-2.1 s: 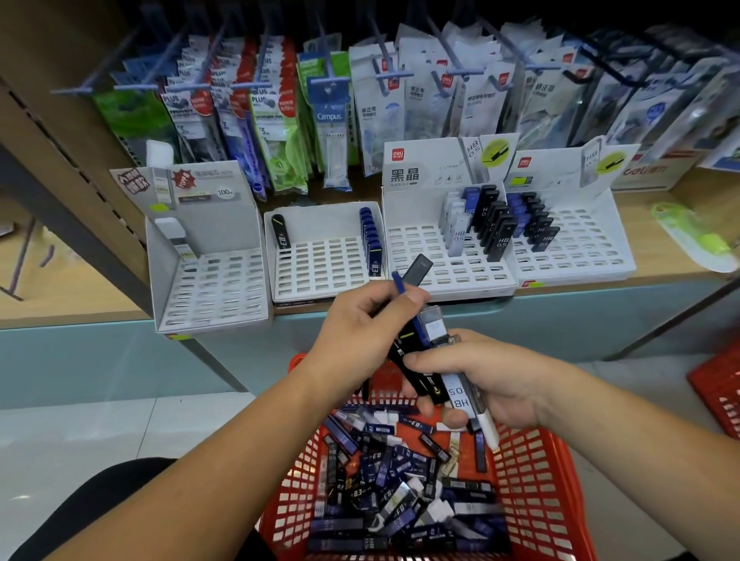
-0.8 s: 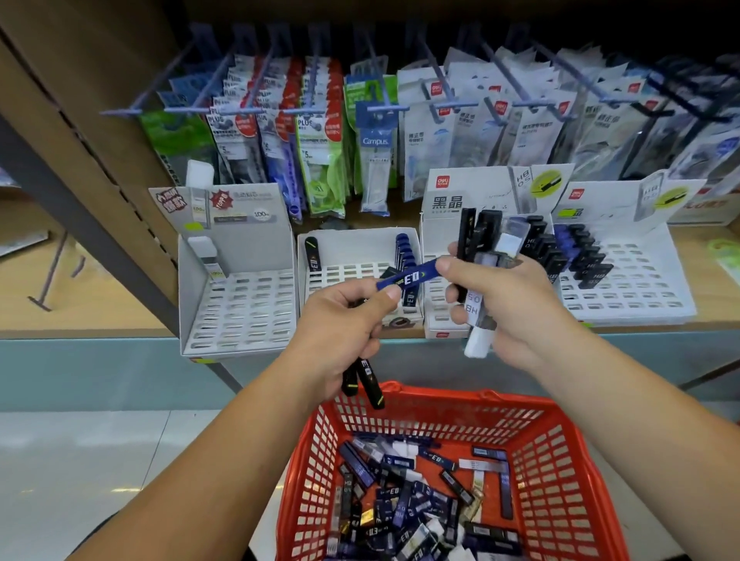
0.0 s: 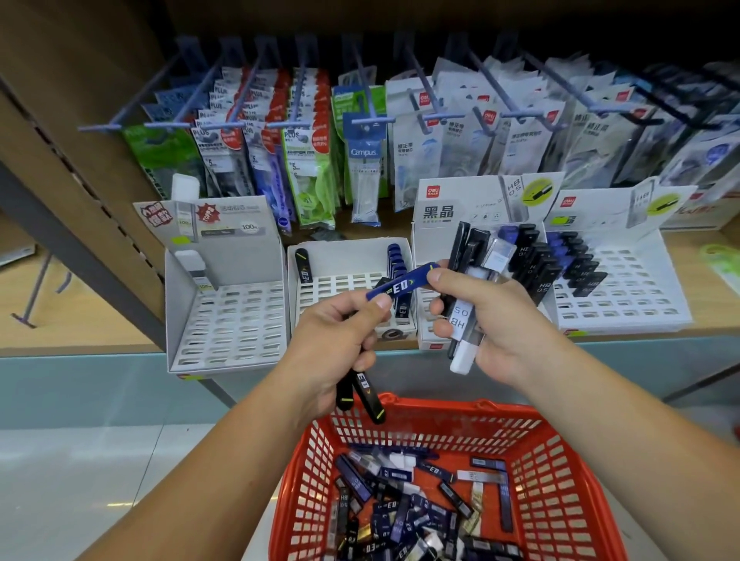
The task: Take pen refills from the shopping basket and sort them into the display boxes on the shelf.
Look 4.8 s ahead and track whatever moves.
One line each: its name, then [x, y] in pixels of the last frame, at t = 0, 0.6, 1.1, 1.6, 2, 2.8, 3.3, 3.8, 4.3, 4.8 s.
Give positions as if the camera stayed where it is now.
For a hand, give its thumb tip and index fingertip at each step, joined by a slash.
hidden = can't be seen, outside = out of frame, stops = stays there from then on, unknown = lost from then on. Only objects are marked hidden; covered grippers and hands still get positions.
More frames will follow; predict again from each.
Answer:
blue refill case: [402, 281] [404, 303] [400, 303] [398, 312] [395, 295] stops
bunch of assorted refill cases: [473, 281] [434, 273] [419, 270] [398, 283] [413, 283] [415, 316] [420, 305] [356, 260] [308, 248] [305, 249]
dark grey HB refill case: hidden [341, 285] [324, 273] [327, 269] [326, 268] [291, 259] [347, 307] [284, 296] [251, 291] [244, 276]
black refill case with yellow mark: [367, 393] [347, 397] [343, 382] [349, 378] [351, 374] [370, 334] [384, 343] [313, 302] [294, 275] [299, 275]
black refill case with yellow mark: [345, 390] [330, 390] [324, 378] [330, 375] [332, 371] [310, 372] [284, 421] [244, 413] [231, 396] [237, 379]
left hand: [385, 303]/[389, 319] [355, 294]/[354, 308] [341, 281]/[340, 295] [345, 278]/[343, 291] [343, 277]/[343, 289] [308, 263]/[313, 276] [352, 324]/[351, 335] [290, 309]/[298, 314] [263, 301]/[264, 312] [258, 288]/[261, 297]
right hand: [425, 280]/[429, 273] [419, 295]/[416, 282] [411, 290]/[408, 279] [398, 299]/[393, 288] [413, 303]/[412, 293] [380, 352]/[396, 333] [383, 340]/[394, 322] [329, 287]/[338, 284] [309, 268]/[303, 256] [305, 268]/[303, 250]

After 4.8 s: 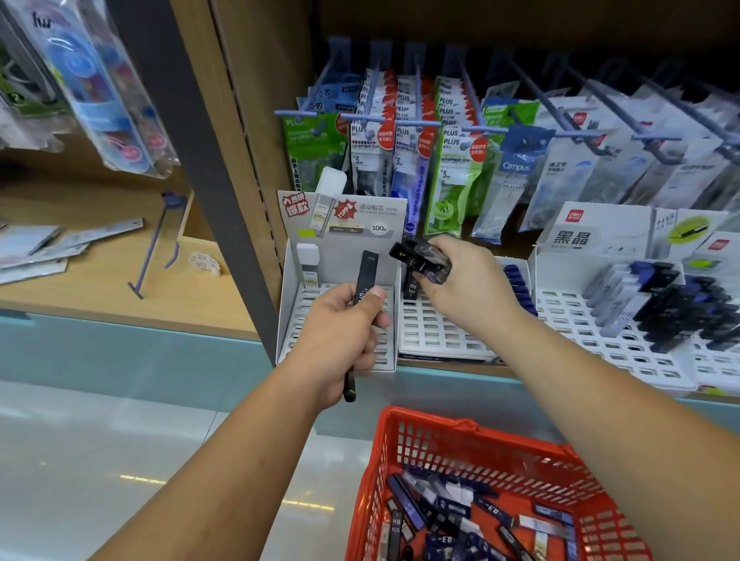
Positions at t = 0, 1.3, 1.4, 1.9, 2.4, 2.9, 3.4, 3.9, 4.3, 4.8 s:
bunch of assorted refill cases: [422, 258] [505, 301] [500, 305] [504, 276] [439, 270] [428, 258] [437, 265] [434, 253] [440, 251] [471, 293]
dark grey HB refill case: [365, 278] [388, 278] [381, 271] [386, 292] [382, 288] [378, 291] [380, 288] [377, 302] [375, 284] [373, 290]
black refill case with yellow mark: [349, 383] [454, 320] [448, 312] [454, 298] [434, 297] [426, 298] stops
black refill case with yellow mark: hidden hidden hidden hidden hidden hidden hidden hidden [413, 253] [429, 270]
left hand: [378, 292]/[380, 301] [406, 295]/[406, 306] [400, 291]/[400, 303] [398, 310]/[394, 320] [379, 300]/[379, 314] [378, 298]/[371, 299] [378, 288]/[373, 289] [378, 296]/[370, 299] [386, 291]/[386, 297] [389, 304]/[390, 289]
right hand: [420, 277]/[420, 258] [459, 312]/[470, 303] [457, 304]/[462, 309] [462, 282]/[472, 277] [434, 290]/[431, 280] [423, 277]/[419, 263] [421, 285]/[424, 266] [405, 273]/[416, 256] [411, 270]/[427, 258] [422, 298]/[432, 296]

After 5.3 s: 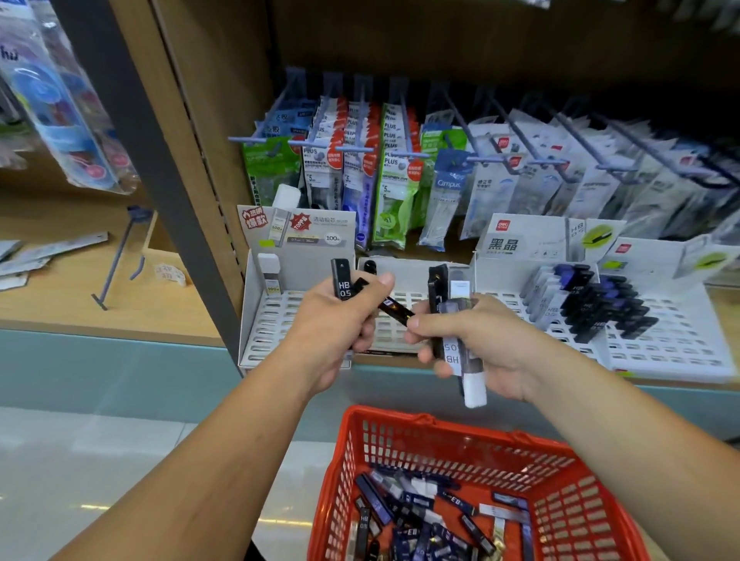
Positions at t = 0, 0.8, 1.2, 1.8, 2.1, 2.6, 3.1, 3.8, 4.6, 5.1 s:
bunch of assorted refill cases: [456, 322] [423, 256] [402, 276] [381, 272] [386, 274] [416, 308] [456, 317] [445, 315] [406, 278] [391, 288]
dark grey HB refill case: [342, 283] [324, 293] [332, 299] [328, 296] [328, 295] [332, 304] [347, 302] [326, 304] [329, 312] [324, 310]
black refill case with yellow mark: [387, 304] [376, 288] [373, 295] [366, 296] [366, 297] hidden hidden hidden hidden hidden
black refill case with yellow mark: hidden hidden hidden hidden hidden [395, 286] [385, 303] [385, 291] [375, 298] [367, 304]
dark grey HB refill case: hidden hidden hidden hidden hidden hidden [397, 301] [424, 288] hidden hidden
left hand: [388, 276]/[382, 288] [340, 289]/[340, 309] [340, 306]/[349, 296] [341, 304]/[344, 291] [341, 291]/[344, 282] [365, 278]/[360, 290] [377, 278]/[375, 294] [366, 290]/[354, 296] [350, 305]/[354, 311] [345, 306]/[350, 312]
right hand: [408, 328]/[412, 316] [395, 272]/[402, 260] [384, 289]/[385, 277] [379, 291]/[370, 274] [374, 291]/[375, 276] [379, 326]/[375, 307] [413, 311]/[410, 307] [412, 309]/[408, 303] [386, 285]/[386, 281] [372, 299]/[377, 289]

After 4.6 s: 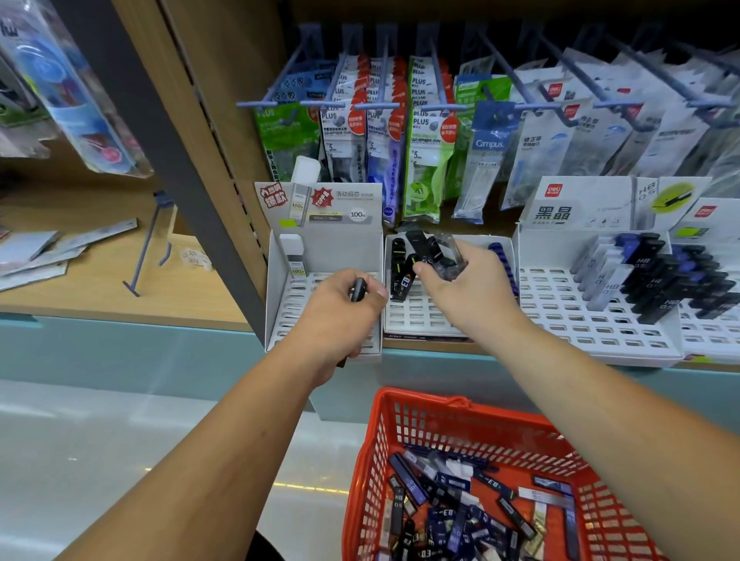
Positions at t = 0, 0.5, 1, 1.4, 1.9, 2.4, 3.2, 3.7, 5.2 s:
bunch of assorted refill cases: [439, 256] [423, 267] [457, 291] [482, 306] [513, 320] [510, 296] [467, 282] [437, 274] [528, 270]
dark grey HB refill case: [356, 295] [350, 293] [362, 280] [368, 275] [403, 289] [362, 300] [363, 297] [346, 308] [386, 315]
black refill case with yellow mark: hidden hidden hidden [456, 294] [461, 314] [437, 279] [423, 321] [403, 291] hidden
dark grey HB refill case: hidden hidden [411, 283] [401, 285] [413, 281] [371, 287] [372, 285] [354, 293] [396, 310]
clear refill case with white cap: hidden hidden hidden hidden hidden [508, 330] [481, 331] hidden [455, 295]
left hand: [378, 286]/[383, 293] [373, 287]/[378, 294] [399, 263]/[397, 267] [407, 251]/[400, 270] [447, 281]/[448, 288] [402, 290]/[405, 293] [403, 291]/[402, 282] [386, 283]/[379, 285] [430, 311]/[417, 313]
right hand: [418, 264]/[417, 259] [402, 280]/[407, 268] [411, 308]/[418, 301] [432, 312]/[432, 301] [452, 327]/[457, 318] [457, 278]/[462, 270] [418, 303]/[417, 278] [409, 294]/[408, 274] [484, 217]/[487, 246]

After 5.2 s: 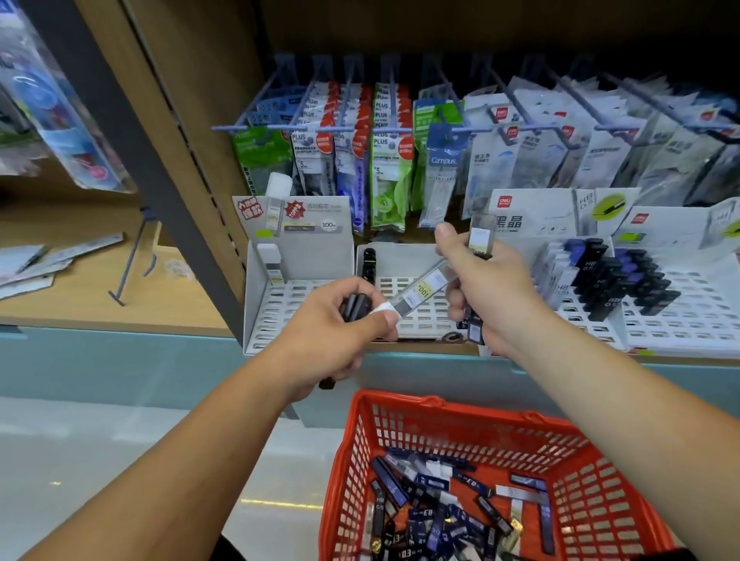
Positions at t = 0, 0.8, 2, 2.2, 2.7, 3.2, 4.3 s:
bunch of assorted refill cases: [478, 272] [314, 266] [329, 296] [364, 279] [475, 266] [454, 285] [513, 288]
dark grey HB refill case: [351, 315] [217, 311] [241, 308] [295, 324] [342, 319] [336, 314] [395, 304]
dark grey HB refill case: [361, 310] [222, 306] [247, 304] [302, 319] [352, 311] [346, 300] [405, 279]
clear refill case with white cap: [414, 295] [277, 290] [269, 266] stops
dark grey HB refill case: hidden hidden [329, 326] [359, 300] [403, 296] [387, 281] [460, 305]
clear refill case with white cap: hidden hidden hidden hidden hidden [457, 262] [514, 284]
left hand: [391, 310]/[381, 312] [253, 303]/[246, 311] [277, 295]/[268, 315] [344, 318]/[324, 339] [383, 327]/[366, 320] [368, 305]/[373, 293] [438, 277]/[434, 292]
right hand: [437, 225]/[442, 251] [280, 288]/[286, 282] [299, 238]/[311, 276] [349, 234]/[352, 264] [471, 220]/[462, 250] [428, 269]/[415, 264] [466, 317]/[477, 319]

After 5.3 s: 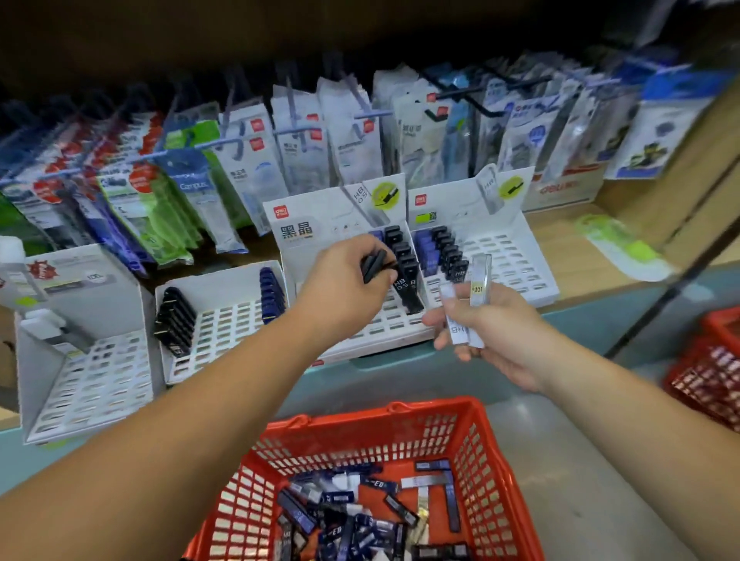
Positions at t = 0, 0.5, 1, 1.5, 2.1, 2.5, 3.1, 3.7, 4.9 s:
dark grey HB refill case: [372, 265] [405, 276] [383, 282] [264, 339] [17, 399] outside outside outside [190, 339]
clear refill case with white cap: [479, 296] [488, 299] [440, 307] [388, 293] [64, 371] [3, 365] [15, 346] [11, 342] outside
pale lavender HB refill case: [454, 313] [450, 306] [420, 336] [319, 333] hidden hidden outside outside [200, 349]
left hand: [390, 269]/[392, 265] [411, 280]/[411, 277] [418, 279]/[415, 282] [310, 313]/[299, 319] [69, 394]/[64, 403] [11, 403]/[2, 406] outside outside [167, 285]/[216, 302]
right hand: [445, 302]/[447, 296] [451, 316]/[442, 305] [422, 330]/[414, 334] [386, 317]/[390, 317] [78, 371]/[107, 347] [17, 351]/[24, 356] [27, 340]/[22, 325] [27, 336]/[30, 329] [164, 333]/[156, 352]

